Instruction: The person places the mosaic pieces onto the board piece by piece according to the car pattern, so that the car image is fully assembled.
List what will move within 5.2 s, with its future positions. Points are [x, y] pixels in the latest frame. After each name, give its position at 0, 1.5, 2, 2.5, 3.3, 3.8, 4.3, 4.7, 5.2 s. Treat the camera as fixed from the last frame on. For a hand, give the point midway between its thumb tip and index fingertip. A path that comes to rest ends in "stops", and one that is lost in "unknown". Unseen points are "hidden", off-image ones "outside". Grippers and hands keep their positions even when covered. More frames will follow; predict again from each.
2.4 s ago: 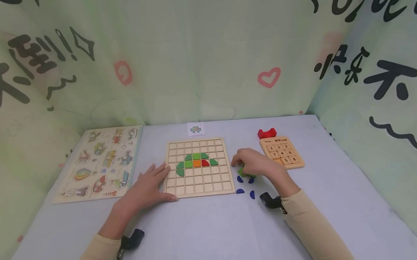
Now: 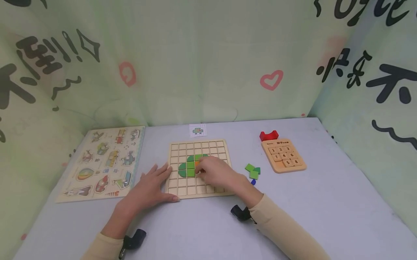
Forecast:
light green square tile: [250, 168] [246, 167] [215, 167] [199, 172] stops
light green square tile: [254, 175] [254, 175] [254, 175] [254, 175] [256, 176] [257, 176] [257, 178] [259, 177] [229, 170]
right hand: [204, 173] [249, 165] [220, 165] [206, 168] [236, 170] [259, 175] [261, 176] [261, 176] [236, 167]

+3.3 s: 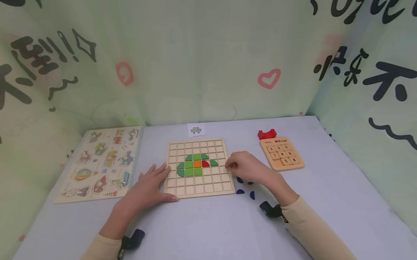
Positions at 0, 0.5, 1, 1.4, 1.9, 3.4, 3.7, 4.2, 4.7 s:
light green square tile: [255, 175] [255, 175] [255, 177] [257, 176] [227, 169] [206, 171] stops
dark green quarter-circle tile: hidden hidden hidden hidden hidden hidden [254, 170] [263, 174] [256, 176]
right hand: [234, 169] [257, 174] [259, 174] [259, 175] [234, 166] [248, 161] [258, 167] [265, 173] [263, 173]

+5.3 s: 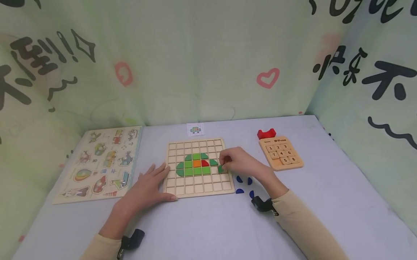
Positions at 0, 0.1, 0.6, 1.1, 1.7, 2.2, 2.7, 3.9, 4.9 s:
blue semicircle tile: [239, 179] [239, 179] hidden hidden [237, 178] [234, 177] [211, 177] [207, 180] [207, 180]
blue semicircle tile: [239, 191] [239, 191] [239, 191] [239, 191] [239, 191] [239, 191] [239, 191] [238, 191] [207, 175]
right hand: [228, 166] [225, 166] [222, 168] [223, 170] [244, 180] [243, 178] [218, 177] [245, 191] [214, 174]

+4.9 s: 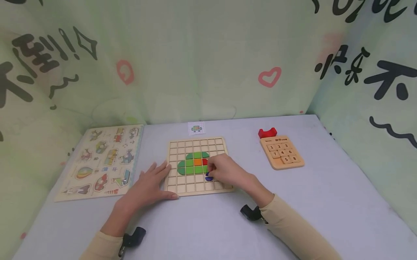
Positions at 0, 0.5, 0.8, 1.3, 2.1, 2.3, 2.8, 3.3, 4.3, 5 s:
blue semicircle tile: hidden [251, 178] [251, 178] [250, 178] [248, 178] [247, 176] [243, 176] [202, 179] [190, 181] [190, 181]
right hand: [215, 173] [213, 174] [213, 175] [218, 175] [253, 179] [252, 176] [249, 176] [210, 177] [204, 175] [256, 190]

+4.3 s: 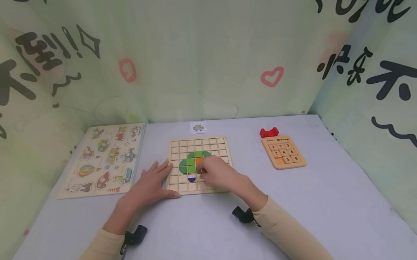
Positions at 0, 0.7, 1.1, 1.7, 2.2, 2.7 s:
blue semicircle tile: hidden [254, 193] [252, 193] [228, 181] [199, 173] [190, 177]
right hand: [206, 174] [258, 189] [258, 191] [237, 180] [207, 172] [197, 175]

